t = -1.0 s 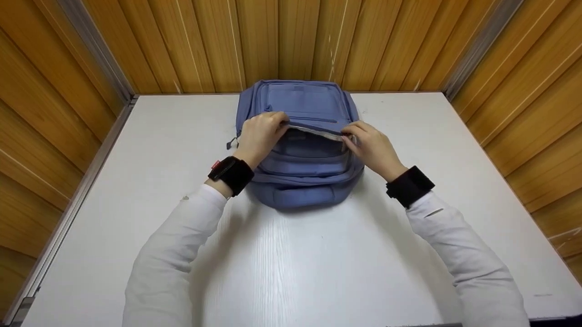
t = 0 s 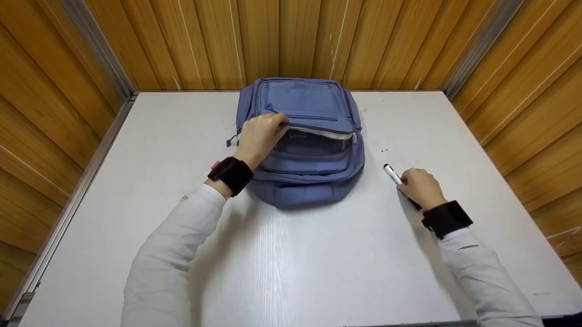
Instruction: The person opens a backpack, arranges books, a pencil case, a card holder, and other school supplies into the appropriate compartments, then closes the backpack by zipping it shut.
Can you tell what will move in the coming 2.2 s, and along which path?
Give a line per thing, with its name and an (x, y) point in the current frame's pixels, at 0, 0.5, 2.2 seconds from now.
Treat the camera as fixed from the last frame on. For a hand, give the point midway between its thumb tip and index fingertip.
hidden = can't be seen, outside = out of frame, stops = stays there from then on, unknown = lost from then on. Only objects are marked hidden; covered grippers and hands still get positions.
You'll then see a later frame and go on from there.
white marker with black cap: (400, 184) (378, 168) hidden
right hand: (405, 189) (383, 173) (319, 127)

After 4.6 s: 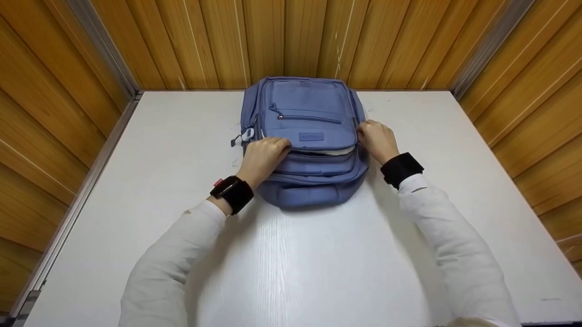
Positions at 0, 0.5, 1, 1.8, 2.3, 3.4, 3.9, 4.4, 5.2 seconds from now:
left hand: (294, 150) (294, 151) (294, 151) (294, 151) (293, 152) (306, 160) (306, 161) (291, 159) (262, 142)
right hand: (365, 135) (369, 154) (359, 164) (321, 166) (317, 163) (332, 155) stops

